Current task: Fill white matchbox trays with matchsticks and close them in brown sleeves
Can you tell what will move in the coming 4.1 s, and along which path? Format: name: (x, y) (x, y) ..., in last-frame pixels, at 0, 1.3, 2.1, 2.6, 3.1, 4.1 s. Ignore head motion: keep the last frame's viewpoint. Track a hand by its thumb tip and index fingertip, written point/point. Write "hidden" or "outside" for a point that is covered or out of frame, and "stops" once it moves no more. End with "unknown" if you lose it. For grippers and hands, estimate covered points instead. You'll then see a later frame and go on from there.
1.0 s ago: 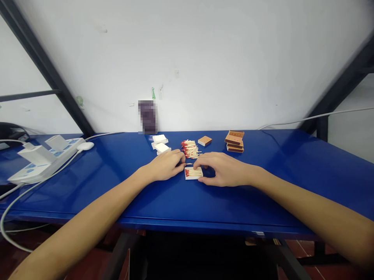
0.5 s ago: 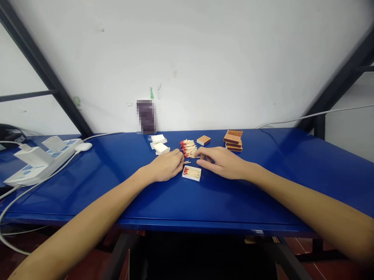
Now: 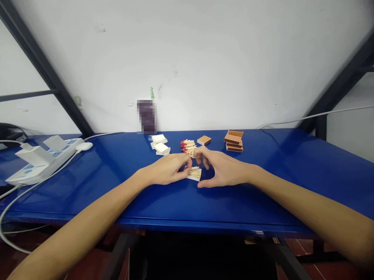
left hand: (189, 170)/(187, 172) (186, 159)/(173, 165) (185, 158)/(172, 164) (180, 153)/(171, 162) (182, 155)/(185, 157) (184, 157)/(187, 159)
right hand: (198, 187)/(193, 161) (199, 180)/(203, 173) (199, 177)/(199, 175) (197, 169)/(196, 164) (202, 160)/(194, 157) (201, 161)/(199, 162)

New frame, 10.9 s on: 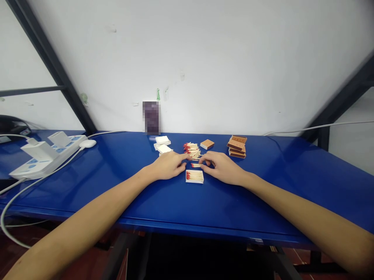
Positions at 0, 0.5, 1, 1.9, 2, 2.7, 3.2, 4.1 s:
right hand: (202, 166)/(200, 167) (201, 166)/(200, 168) (205, 160)/(201, 160) (203, 161)/(197, 160) stops

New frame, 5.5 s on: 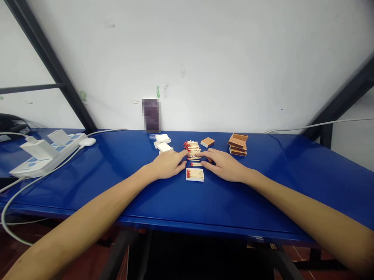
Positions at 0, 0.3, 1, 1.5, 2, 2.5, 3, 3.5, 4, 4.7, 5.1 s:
left hand: (185, 162)/(187, 157) (185, 162)/(187, 157) (185, 162)/(185, 161) (185, 161)/(187, 161) (185, 161)/(187, 161) (185, 162)/(186, 159) (185, 162)/(187, 160) (185, 162)/(188, 159) (185, 162)/(189, 162) (195, 167)/(190, 165) (197, 165)/(191, 167)
right hand: (202, 162)/(197, 157) (202, 162)/(197, 157) (203, 162)/(198, 158) (208, 161)/(199, 158) (209, 161)/(203, 161) (208, 161)/(201, 161) (207, 161)/(201, 161) (203, 160)/(198, 158) (199, 164)/(199, 161) (199, 164)/(199, 165) (199, 164)/(201, 166)

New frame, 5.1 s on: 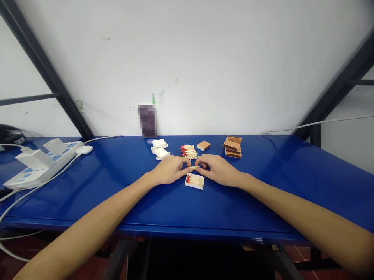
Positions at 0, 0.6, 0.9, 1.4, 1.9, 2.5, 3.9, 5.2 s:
small bunch of red-tipped matchsticks: (193, 168) (193, 168) (193, 167) (192, 166) (190, 167) (190, 167) (194, 167) (194, 178)
right hand: (196, 168)/(198, 170) (194, 168)/(197, 171) (195, 167)/(200, 172) (194, 167)/(200, 171) (194, 166)/(193, 170) (193, 168)/(193, 171) (197, 166)/(199, 169) (199, 178)/(200, 181)

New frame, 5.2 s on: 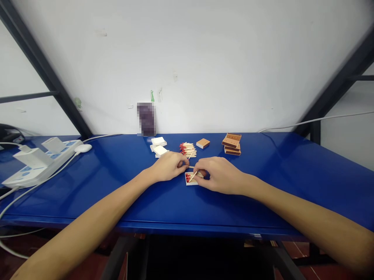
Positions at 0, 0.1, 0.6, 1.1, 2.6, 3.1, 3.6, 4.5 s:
white matchbox tray with matches: (193, 179) (193, 179) (194, 178) (193, 172) (194, 172) (193, 171) (192, 164) (190, 164)
brown matchbox sleeve: (231, 142) (231, 142) (231, 142) (231, 142) (231, 142) (227, 141) (218, 143) (202, 164)
left hand: (186, 166)/(187, 169) (186, 167)/(186, 170) (184, 164)/(183, 167) (187, 164)/(185, 167) (191, 176)/(197, 172) (190, 176)/(200, 168) (190, 170)/(198, 152) (194, 171)/(199, 151)
right hand: (197, 176)/(199, 178) (198, 175)/(197, 176) (201, 177)/(198, 171) (199, 178)/(200, 167) (201, 152)/(195, 145) (222, 143)/(221, 139) (212, 147)/(208, 136) (196, 172)/(192, 159)

